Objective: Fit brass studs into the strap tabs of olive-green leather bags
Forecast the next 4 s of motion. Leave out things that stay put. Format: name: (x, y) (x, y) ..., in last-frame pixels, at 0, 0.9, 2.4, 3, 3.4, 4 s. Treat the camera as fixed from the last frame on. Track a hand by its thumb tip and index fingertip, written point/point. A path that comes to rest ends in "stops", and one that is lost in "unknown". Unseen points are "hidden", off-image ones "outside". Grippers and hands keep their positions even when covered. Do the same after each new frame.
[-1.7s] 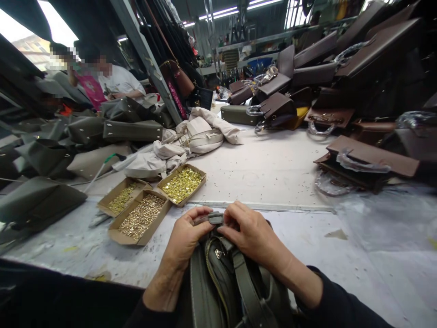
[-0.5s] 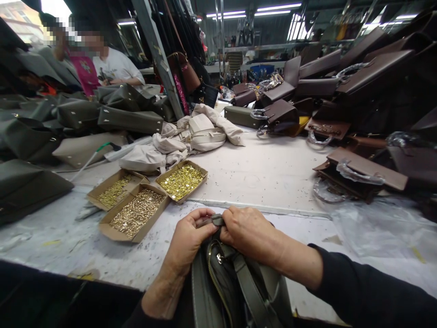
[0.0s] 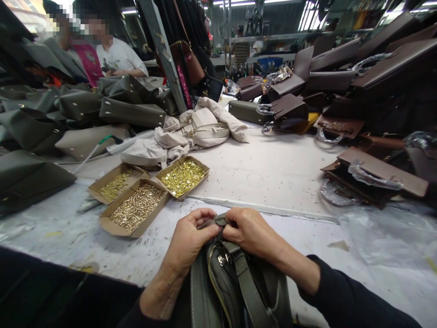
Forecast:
olive-green leather bag: (238, 282) (243, 283) (246, 289) (250, 285) (250, 285) (248, 288)
left hand: (223, 227)/(216, 216) (228, 226)/(217, 215) (226, 231)/(219, 216) (225, 227)/(219, 212) (223, 225)/(219, 212) (224, 224)/(225, 211)
right hand: (228, 229)/(234, 232) (227, 229)/(225, 220) (233, 231)/(232, 220) stops

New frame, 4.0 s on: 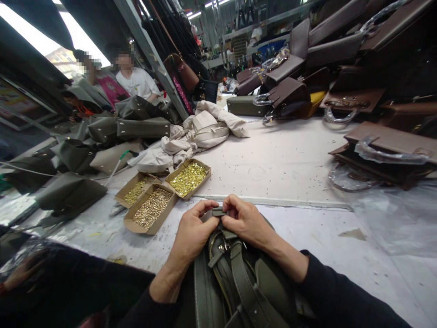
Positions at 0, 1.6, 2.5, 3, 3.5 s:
olive-green leather bag: (240, 276) (227, 267) (228, 265) (229, 267) (214, 281)
right hand: (226, 221)/(225, 214) (215, 219)/(224, 209) (219, 217)/(230, 209) (221, 218)/(229, 211) (211, 228)/(207, 203)

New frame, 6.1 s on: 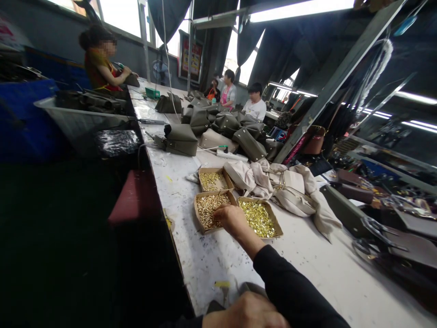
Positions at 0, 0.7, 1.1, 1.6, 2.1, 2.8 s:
olive-green leather bag: (242, 299) outside outside outside outside outside
small brass stud: hidden (258, 235) outside hidden hidden hidden
right hand: (218, 217)/(214, 221) (263, 237)/(257, 235) outside outside outside outside

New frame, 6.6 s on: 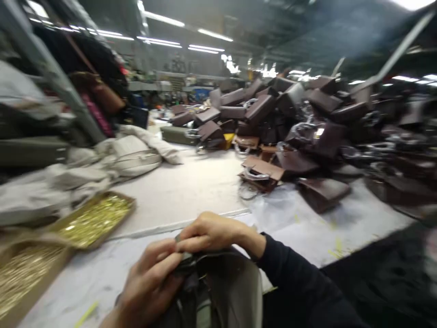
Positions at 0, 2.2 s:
olive-green leather bag: (215, 292) (179, 277)
right hand: (174, 252)/(191, 252) (186, 210)/(182, 190)

